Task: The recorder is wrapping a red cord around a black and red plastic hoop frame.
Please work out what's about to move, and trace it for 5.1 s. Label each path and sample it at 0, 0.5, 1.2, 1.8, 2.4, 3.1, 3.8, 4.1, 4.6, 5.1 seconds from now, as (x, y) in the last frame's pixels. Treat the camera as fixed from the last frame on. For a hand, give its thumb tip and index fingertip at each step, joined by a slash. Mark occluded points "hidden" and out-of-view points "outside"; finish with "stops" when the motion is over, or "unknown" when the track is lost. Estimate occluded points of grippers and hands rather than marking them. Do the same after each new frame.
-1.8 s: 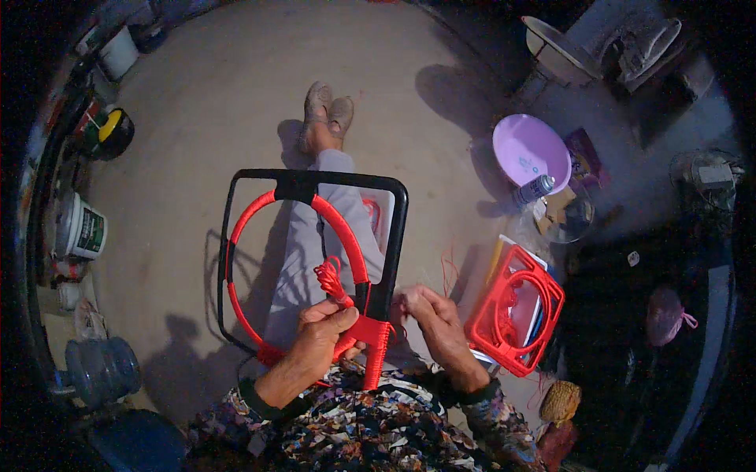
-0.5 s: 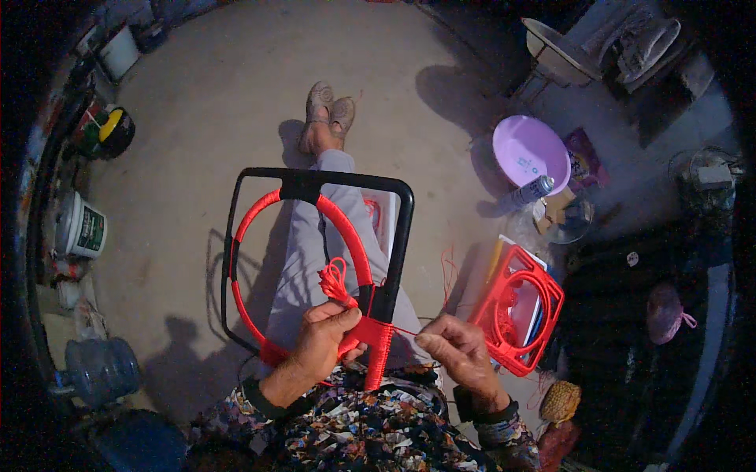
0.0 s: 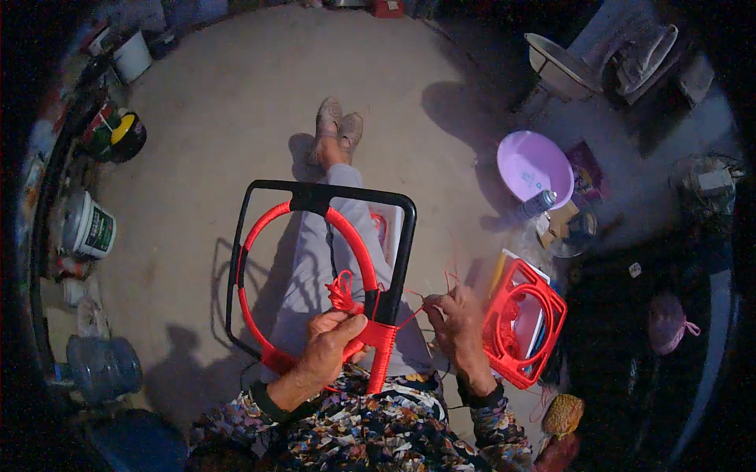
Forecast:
red cord bundle: (344, 294) (344, 301) (484, 337) (425, 325) (447, 323) (430, 278) (345, 288) (339, 292) (339, 292) (328, 295)
left hand: (361, 316)/(368, 319) (357, 329)/(365, 322) (361, 316)/(363, 298) (360, 311)/(366, 312) (366, 315)/(365, 320) (363, 316)/(365, 320) (359, 312)/(368, 308) (357, 316)/(364, 312) (360, 314)/(368, 312) (350, 319)/(350, 307)
right hand: (437, 308)/(436, 303) (357, 313)/(350, 285) (479, 333)/(483, 319) (406, 330)/(406, 341) (449, 314)/(438, 311) (435, 276)/(419, 275) (364, 303)/(352, 298) (410, 299)/(398, 303) (414, 318)/(412, 292) (350, 307)/(346, 290)

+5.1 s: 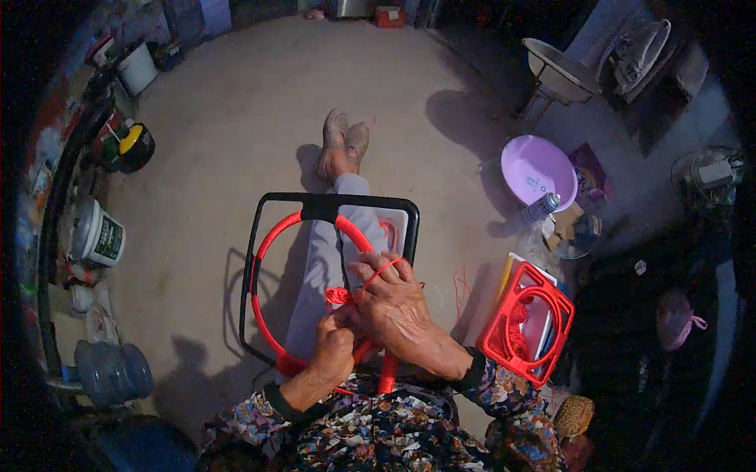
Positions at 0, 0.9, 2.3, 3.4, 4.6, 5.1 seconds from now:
red cord bundle: (340, 297) (424, 311) (422, 323) (435, 331) (414, 379) (422, 314)
left hand: (362, 321)/(362, 309) (372, 317)/(370, 294) (366, 320)/(373, 313) (371, 323)/(378, 317) stops
right hand: (361, 308)/(358, 292) (433, 314)/(429, 323) (409, 328)/(409, 333) (435, 311)/(441, 325) (404, 351)/(393, 359) (412, 332)/(403, 321)

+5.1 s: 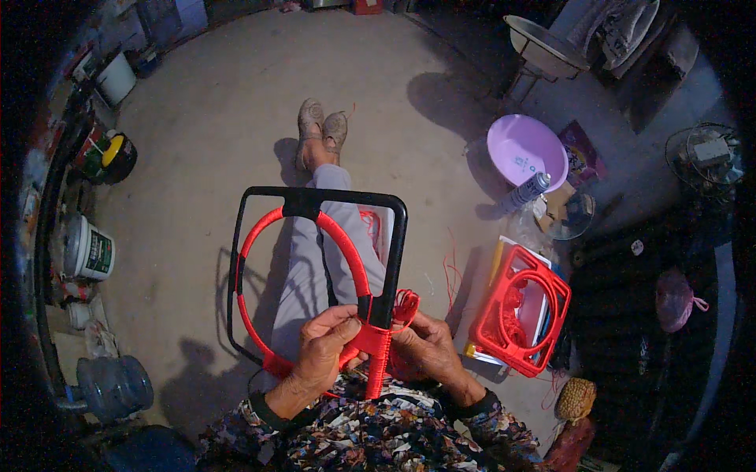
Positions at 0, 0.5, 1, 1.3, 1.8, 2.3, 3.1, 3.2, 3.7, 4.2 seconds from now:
red cord bundle: (404, 312) (415, 306) (422, 305) (427, 315) (576, 270) (176, 221) (314, 271) stops
left hand: (353, 321)/(364, 313) (355, 321)/(364, 311) (356, 319)/(364, 309) (358, 319)/(366, 311) (355, 315)/(361, 306) (341, 305)/(348, 296) (356, 318)/(362, 320) (359, 317)/(364, 319) (350, 326)/(356, 328) (357, 335)/(364, 335)
right hand: (395, 330)/(385, 318) (407, 326)/(395, 315) (413, 302)/(402, 298) (440, 309)/(446, 271) (583, 246)/(555, 280) (202, 260)/(203, 198) (416, 245)/(405, 241) (446, 238)/(437, 243) (363, 247)/(361, 251) (340, 290)/(337, 280)

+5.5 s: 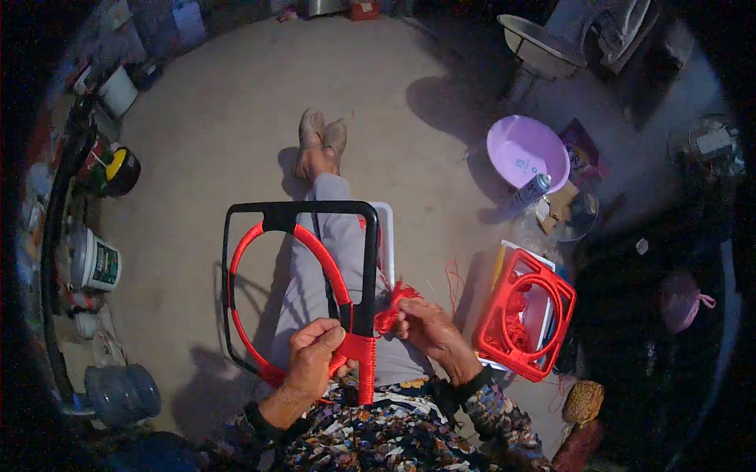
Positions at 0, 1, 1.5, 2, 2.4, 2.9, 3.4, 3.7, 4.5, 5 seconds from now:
red cord bundle: (397, 307) (452, 291) (419, 265) (507, 282) (507, 251) (380, 277) (372, 285) (372, 285) (426, 357) (463, 365)
left hand: (337, 328)/(344, 330) (342, 327)/(348, 331) (337, 322)/(341, 326) (341, 323)/(345, 328) (345, 325)/(349, 329) (342, 326)/(342, 314) (350, 325)/(355, 322) (348, 323)/(354, 316) (349, 323)/(354, 308) (350, 325)/(360, 317)
right hand: (405, 299)/(403, 307) (460, 287)/(457, 274) (445, 278)/(433, 271) (532, 286)/(522, 284) (515, 261)/(509, 254) (338, 327)/(337, 313) (397, 331)/(395, 316) (370, 325)/(357, 323) (495, 323)/(477, 329) (463, 371)/(464, 367)

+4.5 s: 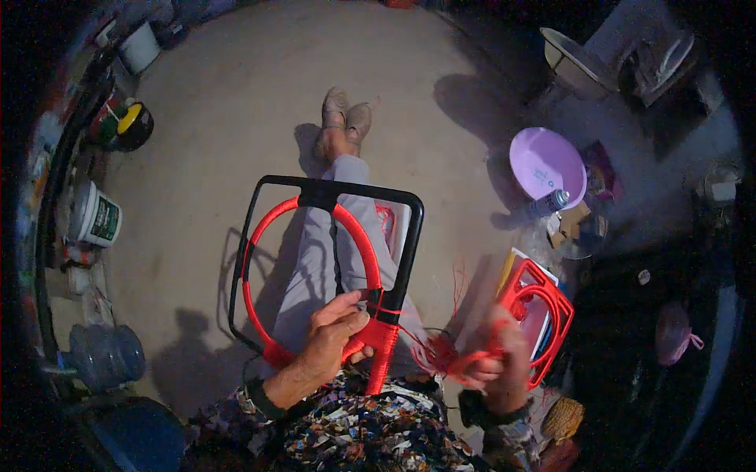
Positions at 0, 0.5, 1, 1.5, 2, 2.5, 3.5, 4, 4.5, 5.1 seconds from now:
black and red plastic hoop frame: (318, 281) (320, 280) (329, 280) (331, 278) (331, 278) (329, 275) (343, 278) (339, 275) (333, 271) (332, 275)
red cord bundle: (455, 358) (472, 367) (414, 408) (468, 365) (425, 329) (424, 350) (414, 370) (453, 349) (411, 290) (355, 303)
left hand: (364, 312)/(369, 296) (364, 314)/(374, 306) (371, 310)/(381, 308) (372, 315)/(377, 320) (374, 316)/(379, 322) (383, 318)/(384, 322) (388, 344)/(394, 344) (384, 320)/(392, 327) (379, 323)/(391, 333) (376, 315)/(382, 320)
right hand: (515, 330)/(496, 335) (466, 373)/(468, 370) (412, 438)/(432, 429) (464, 367)/(459, 368) (406, 332)/(407, 336) (407, 353)/(405, 358) (396, 377)/(388, 372) (461, 347)/(449, 341) (422, 298)/(418, 288) (411, 319)/(407, 307)

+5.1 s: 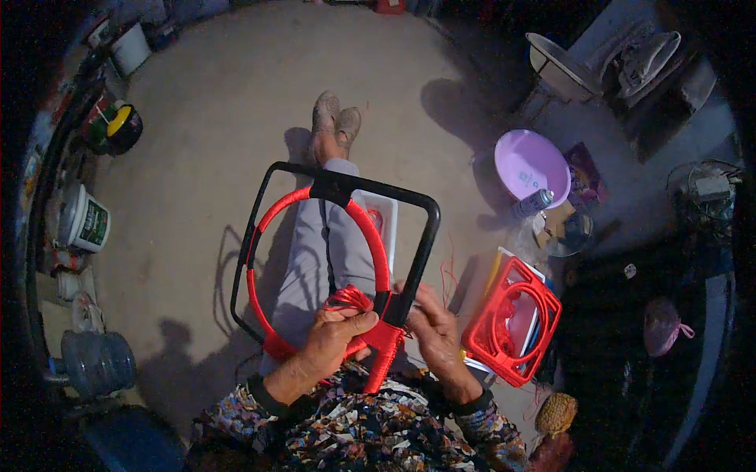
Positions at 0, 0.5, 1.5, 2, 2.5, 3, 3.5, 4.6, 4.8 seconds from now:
black and red plastic hoop frame: (326, 274) (327, 275) (336, 279) (333, 280) (334, 278) (343, 280) (345, 275) (273, 287) (276, 291)
red cord bundle: (350, 301) (350, 302) (373, 316) (388, 320) (436, 349) (439, 373) (425, 364) (391, 289) (388, 303)
left hand: (371, 312)/(376, 318) (375, 313)/(376, 314) (375, 322)/(374, 279) (375, 321)/(363, 279) (380, 314)/(389, 312) (383, 320)/(385, 326) (393, 330)/(393, 328) (341, 298)/(343, 304) (337, 301)/(340, 304)
right hand: (405, 315)/(401, 304) (447, 343)/(451, 344) (396, 339)/(396, 320) (439, 344)/(431, 334) (442, 366)/(442, 357) (442, 377)/(441, 383) (427, 370)/(422, 377) (394, 289)/(399, 270) (395, 317)/(395, 294)

